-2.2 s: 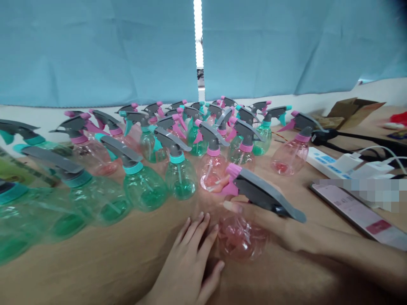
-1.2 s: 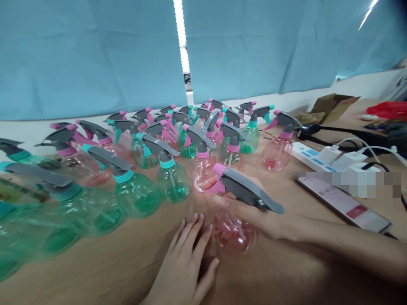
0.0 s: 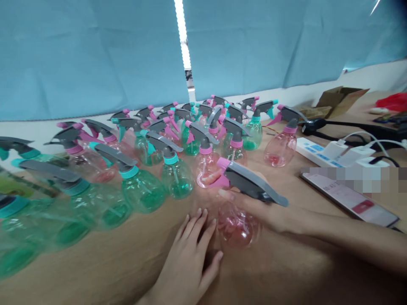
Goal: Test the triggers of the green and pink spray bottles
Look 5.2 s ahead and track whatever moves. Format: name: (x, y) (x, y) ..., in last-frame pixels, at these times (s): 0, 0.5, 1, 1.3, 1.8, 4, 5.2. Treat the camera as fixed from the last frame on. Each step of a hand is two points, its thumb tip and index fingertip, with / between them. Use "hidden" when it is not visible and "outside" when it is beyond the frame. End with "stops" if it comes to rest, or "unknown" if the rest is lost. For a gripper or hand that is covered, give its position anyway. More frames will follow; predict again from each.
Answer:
pink spray bottle: (240, 208) (242, 205) (243, 202) (241, 203) (241, 202) stops
right hand: (221, 193)/(223, 206) (222, 193)/(233, 198) (223, 192)/(218, 192) (221, 189)/(214, 198) (223, 188)/(226, 186) (230, 178)/(236, 186) (230, 184)/(234, 185)

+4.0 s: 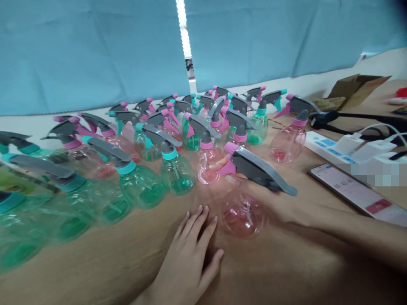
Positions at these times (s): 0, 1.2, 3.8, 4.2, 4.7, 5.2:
pink spray bottle: (247, 198) (246, 198) (272, 212) (298, 200) (277, 149) (264, 138)
left hand: (216, 249)/(218, 220) (216, 249)/(219, 220) (217, 243)/(216, 220) (216, 239)/(216, 216) (255, 217)/(258, 201) (266, 205)/(270, 189)
right hand: (231, 175)/(238, 183) (232, 181)/(236, 182) (270, 218)/(262, 184) (294, 212)/(290, 178) (269, 152)/(279, 137) (256, 139)/(266, 127)

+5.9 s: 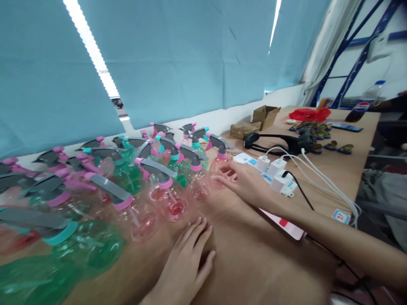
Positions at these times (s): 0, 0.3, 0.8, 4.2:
pink spray bottle: (221, 164) (220, 164) (230, 167) hidden
left hand: (208, 251)/(211, 229) (208, 250)/(211, 227) (209, 250)/(211, 228) outside
right hand: (214, 177)/(219, 173) (217, 167)/(225, 155) (221, 175)/(231, 165) unknown

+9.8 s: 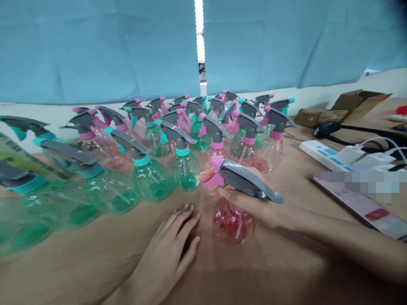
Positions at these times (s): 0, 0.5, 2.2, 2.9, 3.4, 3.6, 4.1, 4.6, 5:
right hand: (224, 196)/(213, 190) (226, 196)/(211, 186) (232, 195)/(229, 194) (225, 193)/(230, 192) (224, 191)/(237, 193) (225, 191)/(237, 193) (220, 188)/(236, 190) (218, 195)/(224, 193) (220, 203)/(247, 203)

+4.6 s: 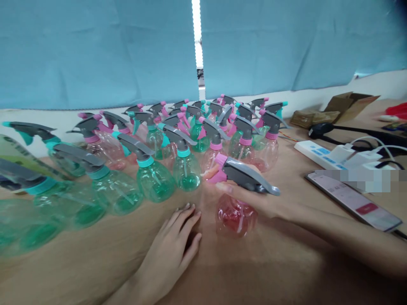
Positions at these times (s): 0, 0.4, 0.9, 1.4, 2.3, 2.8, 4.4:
pink spray bottle: hidden hidden hidden (366, 141) (314, 129) (320, 127) hidden
left hand: (198, 234)/(201, 215) (197, 234)/(202, 215) (198, 229)/(201, 212) (226, 219)/(231, 203) (278, 200)/(282, 187) (277, 201)/(281, 188) outside
right hand: (218, 191)/(223, 189) (220, 198)/(244, 198) (271, 214)/(259, 196) (335, 139)/(332, 144) (289, 127)/(286, 129) (293, 133)/(294, 126) outside/(76, 275)

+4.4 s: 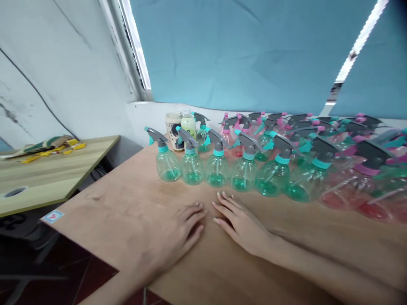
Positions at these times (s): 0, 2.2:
green spray bottle: (167, 159) (175, 177)
left hand: (200, 225)/(208, 214) (188, 189)/(174, 172)
right hand: (218, 220)/(213, 203) (239, 199)/(228, 193)

